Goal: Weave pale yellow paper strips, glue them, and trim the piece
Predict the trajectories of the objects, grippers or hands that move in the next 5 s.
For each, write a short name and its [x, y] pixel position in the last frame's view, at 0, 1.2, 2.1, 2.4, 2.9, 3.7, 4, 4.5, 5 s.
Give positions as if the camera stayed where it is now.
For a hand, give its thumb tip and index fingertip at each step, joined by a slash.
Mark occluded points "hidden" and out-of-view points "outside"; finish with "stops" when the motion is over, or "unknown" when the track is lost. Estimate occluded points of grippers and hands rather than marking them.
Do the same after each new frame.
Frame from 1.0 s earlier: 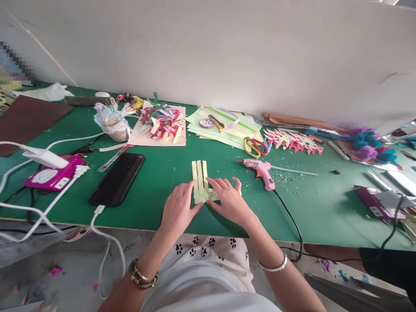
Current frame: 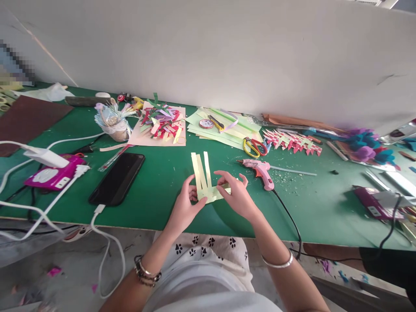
woven pale yellow paper strips: [206, 185] [212, 189] [202, 200] [202, 200] stops
pink hot glue gun: [261, 169] [261, 169] [261, 169] [261, 169] [261, 169] [261, 169] [261, 169] [260, 168] [239, 171]
left hand: [205, 196]/[196, 176] [197, 182]/[192, 163] [190, 201]/[201, 198] [190, 203]/[199, 202] [194, 199]/[198, 197] [201, 191]/[199, 188] [198, 187]/[199, 186] [191, 188]/[196, 188] [183, 186]/[191, 192]
right hand: [222, 187]/[213, 176] [230, 197]/[221, 191] [213, 209]/[199, 210] [217, 212]/[202, 215] [217, 187]/[210, 180] [211, 185]/[211, 185] [213, 184]/[211, 179] [262, 174]/[268, 179] [239, 187]/[245, 176]

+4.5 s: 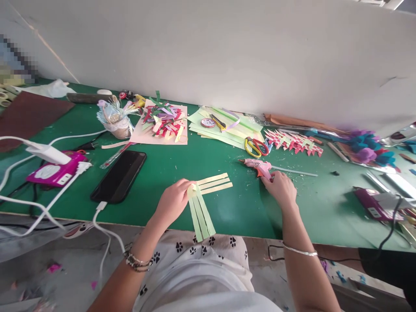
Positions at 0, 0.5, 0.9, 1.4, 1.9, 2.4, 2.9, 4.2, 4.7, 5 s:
pink hot glue gun: [261, 167] [241, 170] [223, 177] [222, 177] [233, 176] [244, 173] [254, 171] [252, 161] stops
right hand: [263, 174]/[269, 178] [240, 186]/[247, 176] [225, 190]/[231, 179] [230, 189]/[232, 180] [241, 188]/[242, 180] [252, 185]/[253, 178] [261, 184]/[262, 176] [190, 181]/[190, 175] [224, 177]/[219, 173] [227, 177]/[222, 175]

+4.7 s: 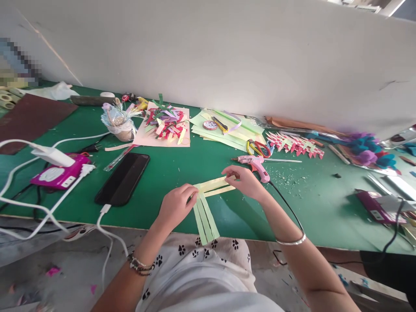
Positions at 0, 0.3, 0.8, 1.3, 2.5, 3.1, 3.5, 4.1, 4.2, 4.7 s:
woven pale yellow paper strips: [205, 202] [206, 202] [206, 202] [206, 202] [205, 198] [216, 199] [215, 200] [216, 201] [215, 200] [211, 194]
left hand: [195, 193]/[198, 195] [195, 194]/[199, 194] [196, 194]/[199, 194] [196, 195]/[202, 193] [197, 194]/[202, 178] [204, 192]/[205, 179] [200, 194]/[201, 192] [203, 200]/[199, 197] [202, 200]/[199, 199] [201, 196]/[202, 185]
right hand: [228, 179]/[222, 176] [231, 179]/[226, 178] [231, 180]/[227, 179] [213, 200]/[205, 191] [217, 196]/[213, 188] [236, 186]/[232, 179] [241, 190]/[236, 184] [237, 194]/[231, 191] [236, 194]/[230, 192] [221, 198]/[218, 192]

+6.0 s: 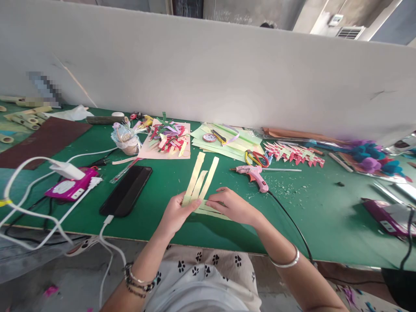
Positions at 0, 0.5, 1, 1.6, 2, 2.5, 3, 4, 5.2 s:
woven pale yellow paper strips: [202, 193] [201, 194] [210, 191] [210, 191] [200, 189] [207, 174] stops
yellow and red handled scissors: [255, 159] [255, 159] [255, 159] [255, 159] [255, 159] [255, 159] [255, 159] [255, 159] [273, 135]
left hand: [203, 199]/[203, 196] [201, 203]/[204, 198] [117, 198]/[109, 190] [117, 201]/[110, 189] [176, 197]/[182, 186] [210, 178]/[205, 183] [205, 177]/[202, 181] [207, 182]/[203, 182] [205, 179]/[201, 180]
right hand: [206, 203]/[218, 213] [207, 203]/[218, 213] [212, 200]/[224, 210] [214, 200]/[223, 209] [206, 198]/[209, 206] [211, 178]/[212, 185] [242, 161]/[242, 161] [274, 183]/[276, 184] [262, 137]/[274, 134]

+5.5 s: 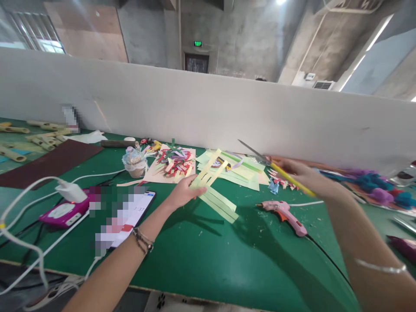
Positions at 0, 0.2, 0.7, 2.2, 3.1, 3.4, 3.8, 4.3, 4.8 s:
woven pale yellow paper strips: [211, 185] [205, 182] [208, 185] [212, 192] [214, 196] [214, 197] [213, 198] [205, 183] [206, 178]
yellow and red handled scissors: [273, 166] [248, 199] [235, 212] [235, 216] [236, 216] [236, 216] [236, 214] [244, 201] [237, 216]
left hand: [209, 189]/[205, 182] [201, 179]/[199, 172] [204, 181]/[201, 190] [209, 189]/[207, 188] [211, 191]/[211, 194] [211, 191]/[211, 195] [211, 190]/[211, 195] [205, 183]/[202, 182] [204, 183]/[203, 185]
right hand: [269, 179]/[270, 181] [246, 206]/[250, 209] [232, 230]/[237, 230] [234, 230]/[244, 231] [230, 229]/[246, 230] [230, 229]/[246, 230] [232, 226]/[248, 228] [243, 214]/[250, 218] [229, 229]/[244, 227]

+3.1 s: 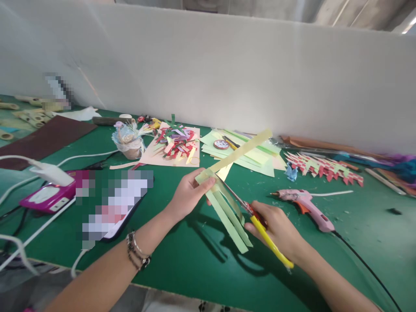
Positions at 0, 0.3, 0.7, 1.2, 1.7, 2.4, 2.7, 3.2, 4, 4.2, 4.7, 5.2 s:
woven pale yellow paper strips: [220, 185] [220, 185] [218, 186] [209, 168] [210, 161] [210, 163] [211, 165] [213, 168] [213, 167] [213, 167] [200, 154] [199, 162]
yellow and red handled scissors: [254, 218] [254, 217] [253, 213] [267, 198] [252, 216] [253, 210] [253, 208] [253, 209] [254, 210] [254, 211] [263, 207] [264, 209]
left hand: [217, 178]/[216, 182] [217, 178]/[217, 183] [217, 177]/[216, 183] [209, 168]/[205, 165] [208, 168]/[206, 169] [210, 173]/[211, 170] [214, 176]/[213, 173] [218, 178]/[217, 174] [218, 177]/[217, 176] [217, 176]/[215, 177] [196, 159]/[194, 154] [192, 157]/[192, 152]
right hand: [239, 223]/[259, 225] [239, 224]/[259, 225] [241, 220]/[261, 222] [259, 208]/[265, 211] [238, 224]/[257, 222] [241, 217]/[255, 213] [242, 215]/[254, 205] [241, 217]/[253, 211] [244, 215]/[260, 217] [245, 215]/[263, 220] [252, 212]/[267, 220] [253, 214]/[266, 222]

